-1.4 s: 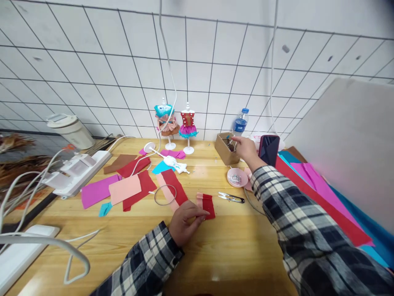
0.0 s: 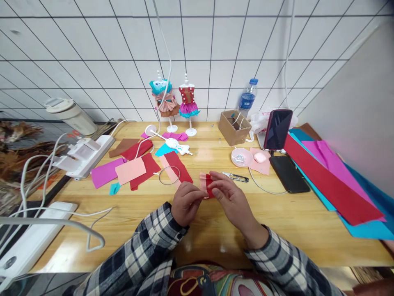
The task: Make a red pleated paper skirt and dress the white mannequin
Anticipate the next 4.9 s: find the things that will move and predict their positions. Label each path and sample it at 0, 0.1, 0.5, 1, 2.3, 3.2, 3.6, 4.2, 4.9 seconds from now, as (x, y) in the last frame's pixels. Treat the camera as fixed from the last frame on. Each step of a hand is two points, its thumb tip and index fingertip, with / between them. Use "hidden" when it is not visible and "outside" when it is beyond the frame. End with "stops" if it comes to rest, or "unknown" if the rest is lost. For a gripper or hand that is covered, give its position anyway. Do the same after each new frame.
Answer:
left hand: (201, 195)/(209, 196) (201, 197)/(209, 198) (207, 196)/(211, 197) (204, 190)/(209, 187) (209, 180)/(207, 167) (210, 179)/(209, 178) stops
right hand: (212, 190)/(208, 190) (209, 193)/(206, 191) (213, 192)/(210, 196) (211, 189)/(207, 186) (224, 174)/(228, 155) (217, 178)/(217, 158) (218, 179)/(217, 160) (215, 180)/(216, 161) (215, 179)/(214, 180)

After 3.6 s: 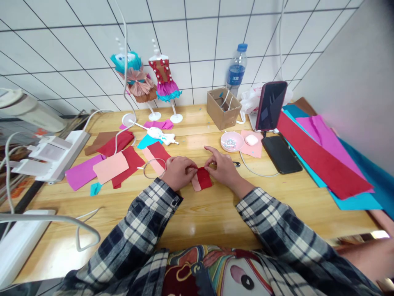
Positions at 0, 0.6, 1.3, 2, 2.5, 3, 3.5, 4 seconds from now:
right hand: (207, 168)/(205, 148) (204, 170)/(203, 149) (203, 169)/(202, 170) (204, 168)/(202, 168) (205, 169)/(202, 169) (205, 170)/(200, 168) (205, 172)/(198, 168) (203, 172)/(201, 165)

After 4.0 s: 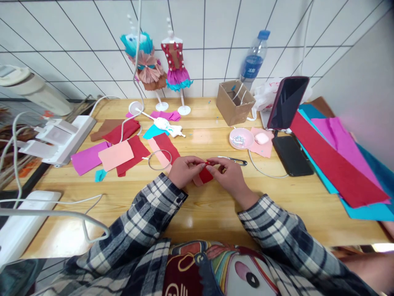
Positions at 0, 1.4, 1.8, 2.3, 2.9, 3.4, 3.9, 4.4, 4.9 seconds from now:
small red and pink paper piece: (204, 173) (205, 175) (205, 176) (206, 176) (204, 176) (205, 177) (205, 179) (204, 179) (201, 165)
left hand: (206, 165)/(206, 165) (199, 166)/(199, 165) (199, 167)/(201, 167) (198, 166)/(199, 166) (199, 169)/(201, 169) (197, 175)/(203, 173) (202, 169)/(200, 166) (198, 174)/(197, 171) (198, 173)/(200, 170)
right hand: (209, 167)/(208, 160) (212, 165)/(208, 165) (212, 166)/(208, 165) (210, 166)/(207, 165) (212, 169)/(211, 169) (216, 164)/(212, 161) (211, 168)/(213, 170) (208, 175)/(206, 169) (208, 171)/(206, 170)

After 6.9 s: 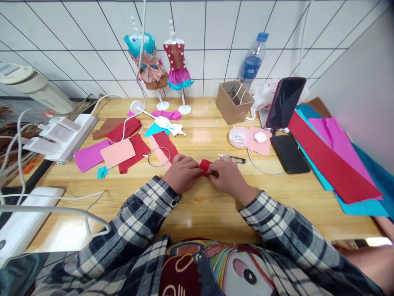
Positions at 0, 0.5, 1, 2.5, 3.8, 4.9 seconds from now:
small red and pink paper piece: (205, 167) (206, 168) (206, 166) (204, 178) (208, 176) (206, 176)
left hand: (197, 173)/(204, 173) (201, 172)/(201, 177) (200, 170)/(200, 173) (200, 170)/(200, 171) (199, 172)/(202, 172) (202, 167)/(202, 159)

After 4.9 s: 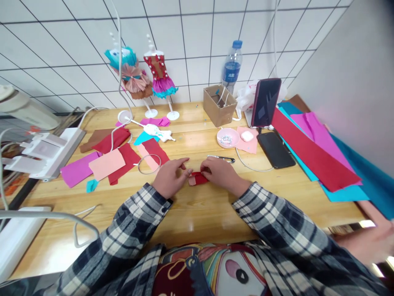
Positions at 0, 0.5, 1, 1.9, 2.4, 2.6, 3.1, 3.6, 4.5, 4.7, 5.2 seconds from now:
left hand: (193, 170)/(193, 163) (193, 173)/(194, 170) (191, 172)/(190, 174) (194, 178)/(194, 179) (193, 177)/(195, 178) (192, 176)/(195, 178) (192, 174)/(190, 176) (193, 174)/(190, 169) (192, 175)/(195, 178) stops
right hand: (205, 172)/(204, 172) (203, 171)/(203, 173) (199, 174)/(197, 167) (204, 178)/(203, 181) (203, 177)/(204, 178) (204, 176)/(202, 177) (205, 174)/(205, 172) (209, 172)/(207, 172) (200, 179)/(201, 177) (201, 175)/(202, 175) (200, 175)/(197, 171)

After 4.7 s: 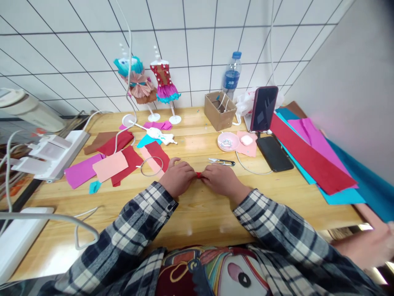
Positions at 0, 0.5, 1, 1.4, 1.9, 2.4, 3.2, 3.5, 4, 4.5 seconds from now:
left hand: (194, 177)/(197, 179) (193, 178)/(194, 180) (191, 177)/(193, 182) (192, 177)/(193, 179) (191, 177)/(193, 179) (191, 178)/(191, 182) (187, 177)/(191, 178) (185, 175)/(189, 174) (183, 173)/(188, 172) (187, 173)/(188, 173)
right hand: (202, 178)/(202, 178) (201, 178)/(198, 174) (201, 177)/(196, 176) (202, 175)/(198, 175) (203, 174)/(199, 175) (203, 177)/(201, 180) (210, 176)/(201, 167) (200, 172)/(197, 172) stops

